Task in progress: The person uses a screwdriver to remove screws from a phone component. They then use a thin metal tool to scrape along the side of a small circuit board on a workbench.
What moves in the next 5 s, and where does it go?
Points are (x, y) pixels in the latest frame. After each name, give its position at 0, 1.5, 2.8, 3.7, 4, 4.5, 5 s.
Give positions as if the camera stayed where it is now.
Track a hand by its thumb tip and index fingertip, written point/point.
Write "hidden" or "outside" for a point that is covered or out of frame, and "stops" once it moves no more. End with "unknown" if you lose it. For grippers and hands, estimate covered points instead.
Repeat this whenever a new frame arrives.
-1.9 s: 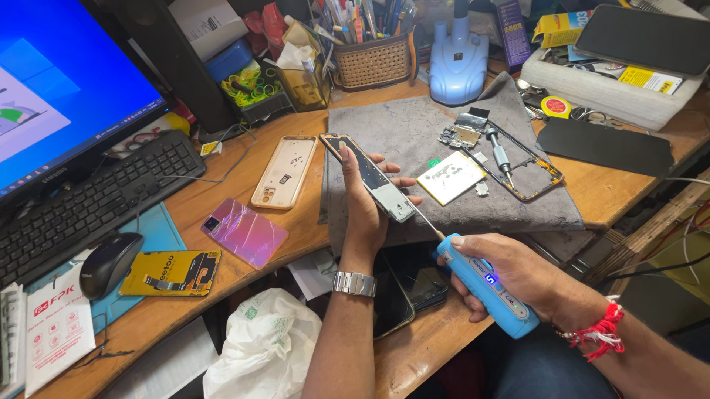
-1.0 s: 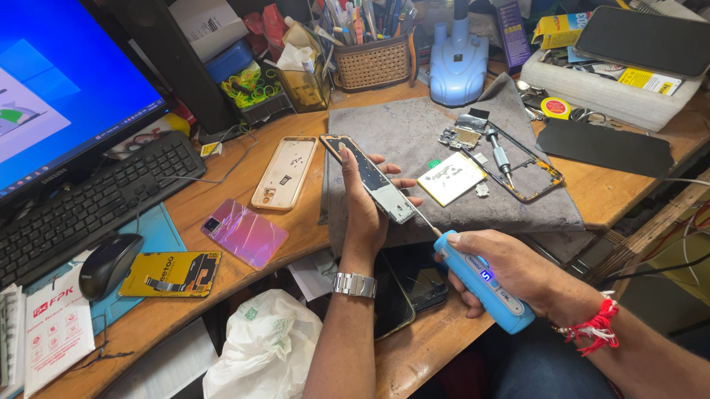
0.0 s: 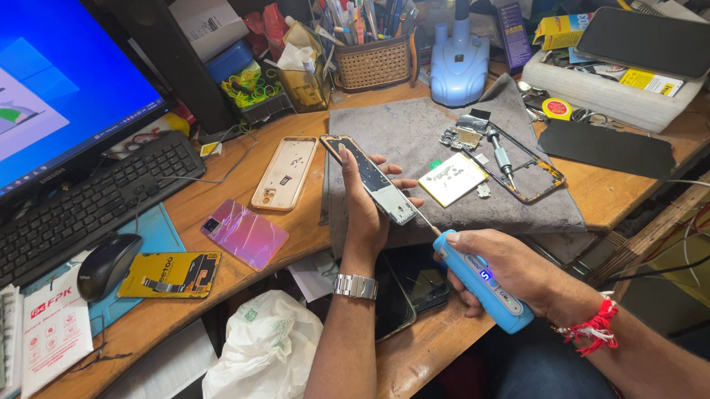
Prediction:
black and silver phone chassis: (369, 180) (371, 179) (368, 183) (373, 178) (380, 188) (375, 178) (382, 190)
blue electric glue remover tool with metal rod: (478, 278) (476, 274) (460, 233) (498, 263) (469, 255) (490, 264) (476, 262)
left hand: (341, 158)/(382, 161) (342, 159)/(383, 161) (327, 157)/(376, 147) (344, 158)/(382, 148) (346, 161)/(415, 166) (344, 166)/(385, 153) (345, 167)/(410, 165)
right hand: (455, 236)/(440, 263) (454, 234)/(438, 260) (444, 196)/(437, 220) (484, 221)/(471, 239) (456, 214)/(438, 232) (488, 222)/(456, 233) (459, 227)/(445, 233)

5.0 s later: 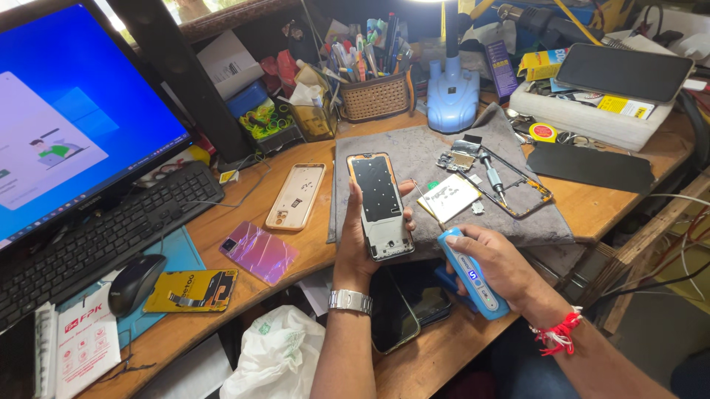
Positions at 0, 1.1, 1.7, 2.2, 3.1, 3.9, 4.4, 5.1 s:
blue electric glue remover tool with metal rod: (470, 272) (474, 290) (466, 274) (482, 290) (482, 317) (480, 316) (479, 315) (476, 308)
left hand: (346, 184)/(406, 183) (338, 195)/(387, 176) (344, 195)/(407, 188) (353, 200)/(394, 182) (355, 191)/(392, 185) stops
right hand: (453, 238)/(442, 245) (452, 265)/(448, 261) (445, 247)/(441, 243) (462, 260)/(455, 259) (462, 275)/(449, 299) (461, 274)/(448, 297) (458, 273)/(445, 294) (458, 269)/(443, 288)

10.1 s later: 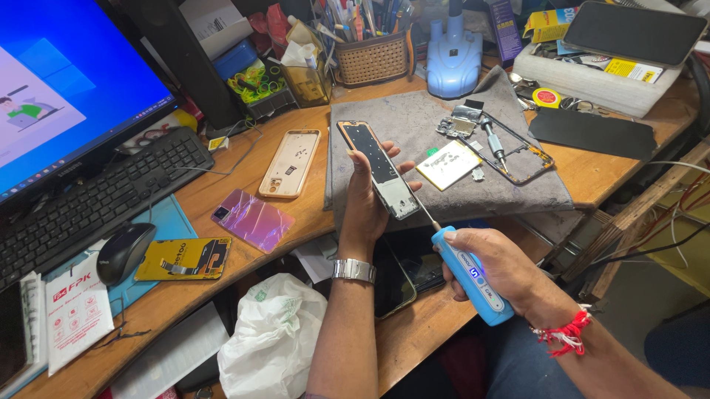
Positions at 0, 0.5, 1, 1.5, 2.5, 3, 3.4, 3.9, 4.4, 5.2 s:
right hand: (453, 233)/(439, 254) (453, 235)/(441, 256) (452, 235)/(442, 260) (449, 233)/(438, 256) (447, 231)/(437, 253) (447, 230)/(436, 253) (445, 229)/(435, 252) (443, 229)/(434, 251) stops

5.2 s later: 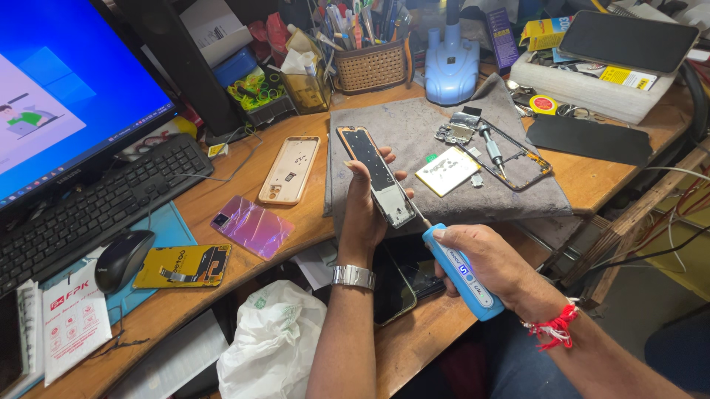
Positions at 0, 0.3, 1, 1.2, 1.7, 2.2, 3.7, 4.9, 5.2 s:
blue electric glue remover tool with metal rod: (461, 269) (461, 267) (463, 269) (463, 271) (464, 270) (461, 269) (469, 250) (477, 268) (477, 290)
left hand: (351, 167)/(384, 150) (349, 168)/(384, 151) (349, 167)/(386, 150) (348, 166)/(386, 150) (350, 166)/(386, 151) (349, 165)/(386, 150) (350, 154)/(397, 155) (355, 169)/(387, 150) (336, 164)/(379, 152)
right hand: (441, 230)/(433, 253) (441, 228)/(433, 253) (443, 231)/(434, 252) (444, 231)/(436, 255) (444, 232)/(436, 256) (440, 229)/(434, 255) (460, 211)/(444, 228) (462, 232)/(455, 249) (457, 250)/(450, 270)

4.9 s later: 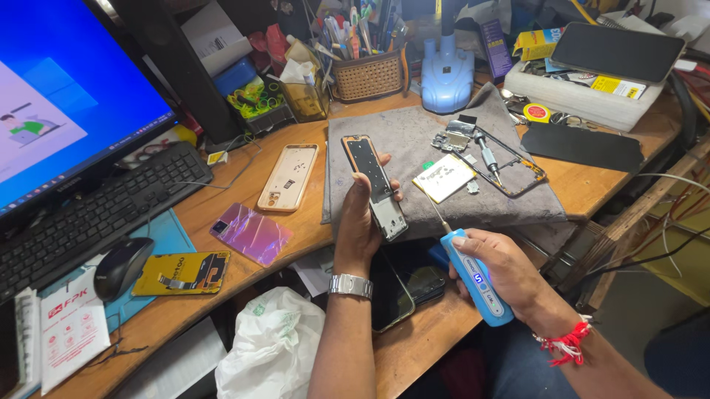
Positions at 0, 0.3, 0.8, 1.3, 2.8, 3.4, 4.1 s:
blue electric glue remover tool with metal rod: (475, 275) (475, 297) (478, 300) (476, 299) (467, 289) (466, 288) (462, 285)
left hand: (354, 178)/(385, 159) (335, 173)/(377, 160) (347, 176)/(383, 159) stops
right hand: (459, 240)/(453, 257) (455, 258)/(448, 277) (457, 260)/(447, 288) (458, 256)/(444, 280) (447, 248)/(436, 272) stops

